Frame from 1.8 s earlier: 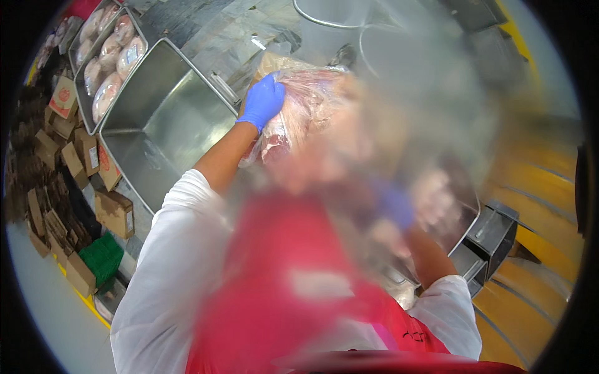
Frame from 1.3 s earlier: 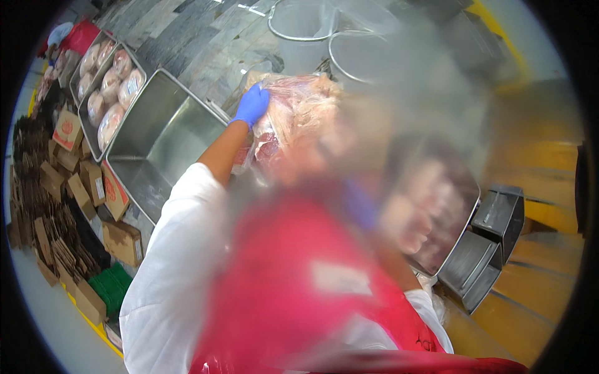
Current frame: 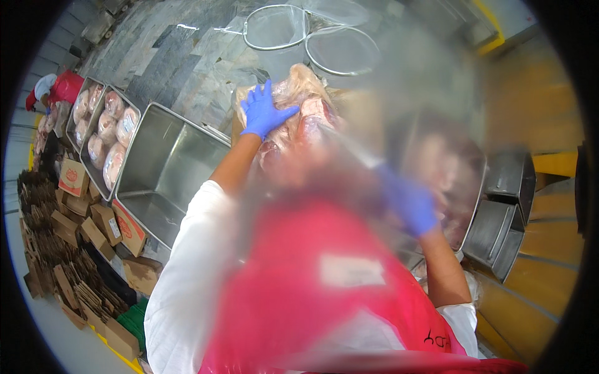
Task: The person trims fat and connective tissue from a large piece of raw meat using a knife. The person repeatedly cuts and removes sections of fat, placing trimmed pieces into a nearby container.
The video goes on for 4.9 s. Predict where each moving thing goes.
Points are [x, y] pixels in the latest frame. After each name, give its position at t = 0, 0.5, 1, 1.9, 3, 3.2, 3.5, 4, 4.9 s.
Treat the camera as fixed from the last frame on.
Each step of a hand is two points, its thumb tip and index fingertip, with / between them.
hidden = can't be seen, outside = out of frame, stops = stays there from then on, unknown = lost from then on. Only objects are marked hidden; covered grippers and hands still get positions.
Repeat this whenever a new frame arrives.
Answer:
butcher knife: [360, 152] [355, 131] [354, 142] [353, 162] [337, 175] [335, 176] [368, 168] [351, 153] [360, 172]
left hand: [296, 108]/[269, 79] [287, 108]/[275, 88] [282, 106]/[272, 86] [292, 103]/[274, 85] [277, 108]/[263, 90] [279, 106]/[266, 90] [286, 101]/[270, 86] [285, 107]/[267, 93] [280, 105]/[268, 90]
right hand: [385, 186]/[381, 167] [379, 142]/[369, 131] [357, 189]/[358, 175] [388, 187]/[372, 168] [345, 198]/[342, 185] [363, 206]/[358, 189] [400, 203]/[393, 184] [390, 175]/[367, 154] [388, 200]/[380, 182]

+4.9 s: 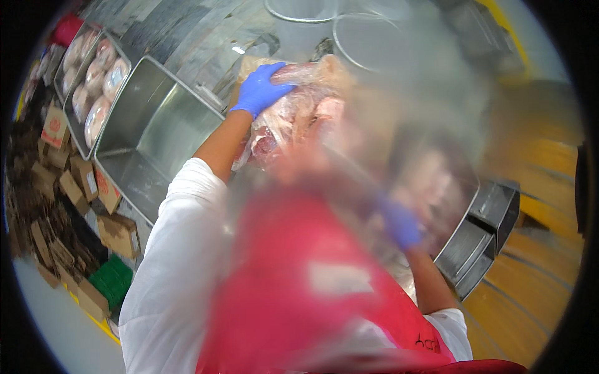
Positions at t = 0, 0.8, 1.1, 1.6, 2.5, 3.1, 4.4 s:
butcher knife: [359, 178] [375, 157] [375, 162] [380, 161] [390, 159] [377, 153] [348, 155]
left hand: [293, 86]/[282, 65] [299, 88]/[284, 65] [301, 86]/[290, 62] [289, 86]/[281, 63] [307, 76]/[286, 58] [304, 77]/[287, 60] [296, 75]/[283, 59]
right hand: [380, 212]/[378, 194] [400, 200]/[393, 166] [396, 196]/[388, 174] [358, 181]/[357, 165] [420, 190]/[414, 166] [395, 186]/[391, 169] [354, 176]/[353, 161]

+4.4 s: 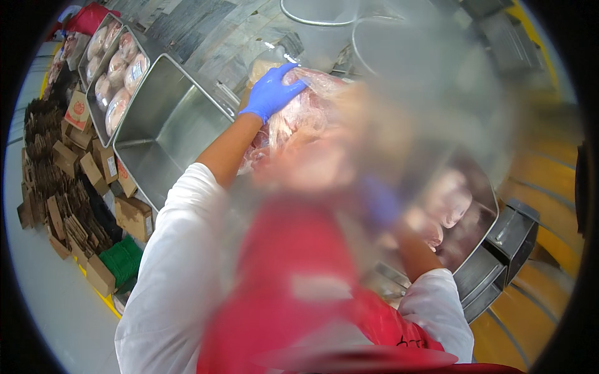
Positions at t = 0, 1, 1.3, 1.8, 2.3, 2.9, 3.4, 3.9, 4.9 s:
large plastic-wrapped piece of raw meat: [309, 133] [310, 131] [311, 134] [311, 132] [310, 128] [314, 133] [321, 135] [316, 132] [316, 124]
butcher knife: [360, 170] [388, 195] [383, 177] [364, 181] [381, 197] [383, 205] [379, 174] [354, 181] [360, 166]
left hand: [305, 83]/[294, 65] [304, 84]/[289, 61] [308, 86]/[292, 65] [301, 82]/[286, 63] [299, 82]/[284, 65] [305, 81]/[289, 70] [312, 90]/[300, 76] [307, 82]/[291, 72] [288, 80]/[273, 68]
right hand: [364, 192]/[364, 177] [409, 227]/[407, 205] [407, 205]/[399, 184] [370, 215]/[374, 200] [393, 238]/[397, 214] [400, 239]/[403, 211] [386, 209]/[388, 184] [348, 217]/[361, 201] [365, 211]/[375, 188]

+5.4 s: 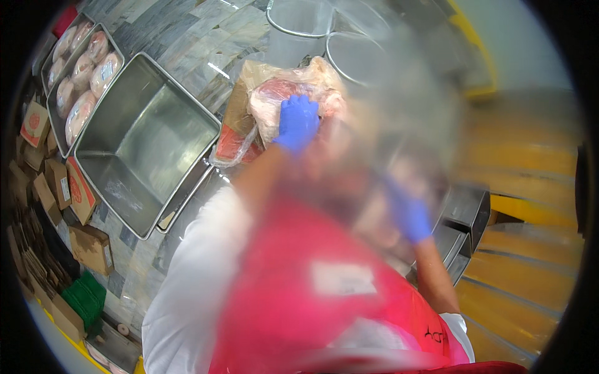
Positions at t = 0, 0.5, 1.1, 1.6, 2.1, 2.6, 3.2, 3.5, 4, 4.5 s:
butcher knife: [371, 165] [361, 184] [360, 184] [359, 189] [356, 196] [355, 180] [376, 185] [360, 195] [357, 177] [326, 189]
left hand: [318, 120]/[311, 108] [313, 122]/[295, 118] [307, 113]/[302, 113] [308, 132]/[292, 119] [290, 113]/[279, 99] [293, 84]/[272, 71] [284, 84]/[266, 78] [282, 84]/[264, 82] [294, 88]/[268, 82] [288, 84]/[261, 78]
right hand: [385, 197]/[388, 174] [365, 223]/[376, 202] [363, 217]/[371, 197] [372, 225]/[377, 206] [371, 233]/[376, 216] [379, 220]/[376, 199] [391, 211]/[394, 191] [376, 228]/[379, 208] [379, 211]/[377, 192] [332, 224]/[339, 206]

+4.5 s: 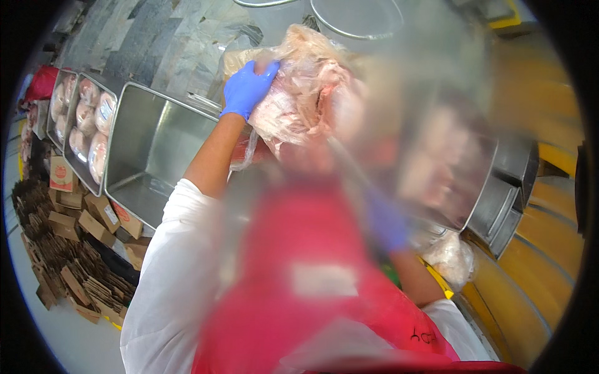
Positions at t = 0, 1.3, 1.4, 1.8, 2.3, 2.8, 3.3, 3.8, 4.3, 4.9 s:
large plastic-wrapped piece of raw meat: [307, 96] [301, 93] [301, 93] [306, 95] [298, 89] [295, 84] [291, 83] [305, 94] [298, 93] [304, 94]
butcher knife: [354, 169] [370, 176] [375, 178] [379, 172] [347, 159] [328, 149] hidden hidden hidden [388, 173]
left hand: [278, 66]/[251, 66] [266, 60]/[238, 62] [267, 60]/[240, 64] [270, 67]/[246, 71] [261, 62]/[236, 69] [254, 58]/[230, 67] [251, 63]/[228, 75] [271, 87]/[257, 64] [308, 99]/[315, 95] [323, 95]/[326, 91]
right hand: [365, 208]/[370, 188] [385, 220]/[389, 199] [393, 220]/[395, 199] [399, 211]/[398, 187] [350, 190]/[358, 172] [319, 172]/[332, 155] [318, 167]/[323, 159] [341, 204]/[347, 196] [368, 225]/[379, 207] [416, 193]/[411, 175]

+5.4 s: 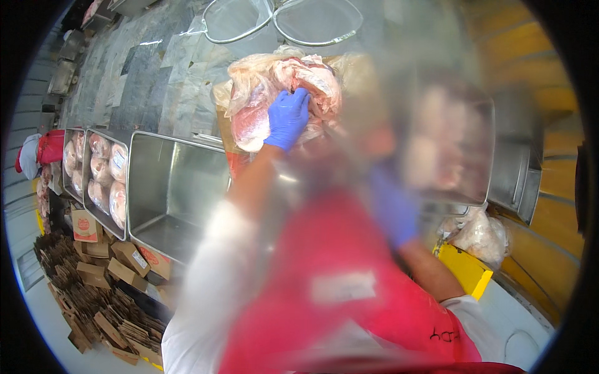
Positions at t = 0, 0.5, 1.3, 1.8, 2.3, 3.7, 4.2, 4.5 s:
butcher knife: [353, 152] [344, 167] [371, 154] [343, 147] [334, 143] [334, 87] [340, 89] [342, 90]
left hand: [307, 98]/[305, 96] [296, 101]/[289, 90] [278, 75]/[254, 62] [264, 72]/[237, 68] [244, 77]/[222, 80] [301, 97]/[306, 102] [299, 96]/[303, 102] [295, 98]/[297, 104]
right hand: [371, 194]/[374, 172] [360, 211]/[365, 191] [391, 182]/[387, 167] [350, 194]/[356, 173] [333, 184]/[341, 167] [324, 103]/[324, 100] [323, 105]/[322, 96] [318, 112]/[320, 108]

